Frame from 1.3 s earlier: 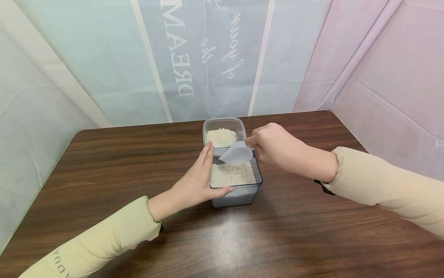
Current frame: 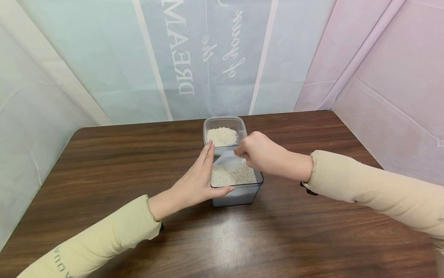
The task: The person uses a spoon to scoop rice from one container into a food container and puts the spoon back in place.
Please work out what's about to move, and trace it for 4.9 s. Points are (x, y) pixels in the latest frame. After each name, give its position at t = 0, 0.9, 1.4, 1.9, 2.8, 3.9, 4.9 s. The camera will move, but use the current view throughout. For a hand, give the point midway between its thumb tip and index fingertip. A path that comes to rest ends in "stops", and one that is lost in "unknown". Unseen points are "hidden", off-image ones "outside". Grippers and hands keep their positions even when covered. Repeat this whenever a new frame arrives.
translucent plastic scoop: (230, 161) (232, 173) (234, 173) (234, 172) (236, 167) (242, 160) (252, 147)
right hand: (251, 156) (249, 167) (252, 166) (253, 162) (257, 157) (267, 150) (280, 142)

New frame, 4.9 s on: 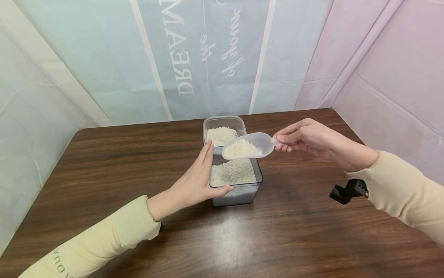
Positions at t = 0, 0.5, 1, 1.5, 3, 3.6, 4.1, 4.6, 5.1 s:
translucent plastic scoop: (251, 146) (253, 139) (253, 132) stops
right hand: (279, 141) (281, 136) (281, 131) (281, 128) (277, 132) (277, 132) (278, 130) (276, 129) (274, 127)

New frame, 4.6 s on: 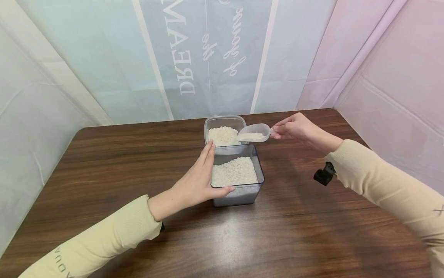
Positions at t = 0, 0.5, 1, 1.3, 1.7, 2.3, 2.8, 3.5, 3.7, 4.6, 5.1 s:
translucent plastic scoop: (255, 133) (255, 132) (256, 129) (256, 127) (256, 126) (255, 124) (254, 126) (255, 134) (254, 137) (254, 144) (252, 144)
right hand: (278, 129) (276, 127) (277, 124) (279, 122) (280, 120) (280, 118) (281, 119) (281, 124) (280, 128) (277, 133) (276, 134)

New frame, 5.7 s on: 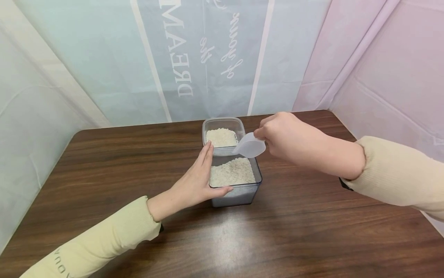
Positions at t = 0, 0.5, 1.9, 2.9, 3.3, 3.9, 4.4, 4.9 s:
translucent plastic scoop: (250, 145) (246, 150) (239, 161) (237, 170) (236, 172) (231, 174) stops
right hand: (273, 141) (267, 149) (263, 146) (253, 158) (253, 161) (247, 163) stops

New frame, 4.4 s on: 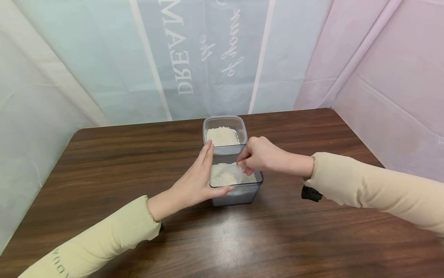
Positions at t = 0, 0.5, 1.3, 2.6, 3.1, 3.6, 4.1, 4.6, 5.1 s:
translucent plastic scoop: (229, 175) (230, 174) (232, 170) (236, 165) (238, 161) (242, 156) (246, 150) (248, 144) (248, 137)
right hand: (243, 166) (245, 164) (252, 158) (261, 153) (265, 151) (271, 148) (277, 143) (278, 138) (278, 133)

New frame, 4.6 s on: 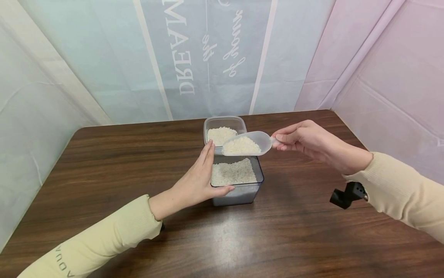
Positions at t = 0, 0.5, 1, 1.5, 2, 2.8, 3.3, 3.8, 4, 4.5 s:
translucent plastic scoop: (250, 144) (250, 137) (251, 132) (251, 131) (252, 130) (253, 130) (252, 128) (250, 126) (249, 126) (246, 127)
right hand: (279, 138) (280, 134) (279, 130) (278, 128) (278, 127) (277, 128) (275, 126) (272, 124) (270, 124) (264, 126)

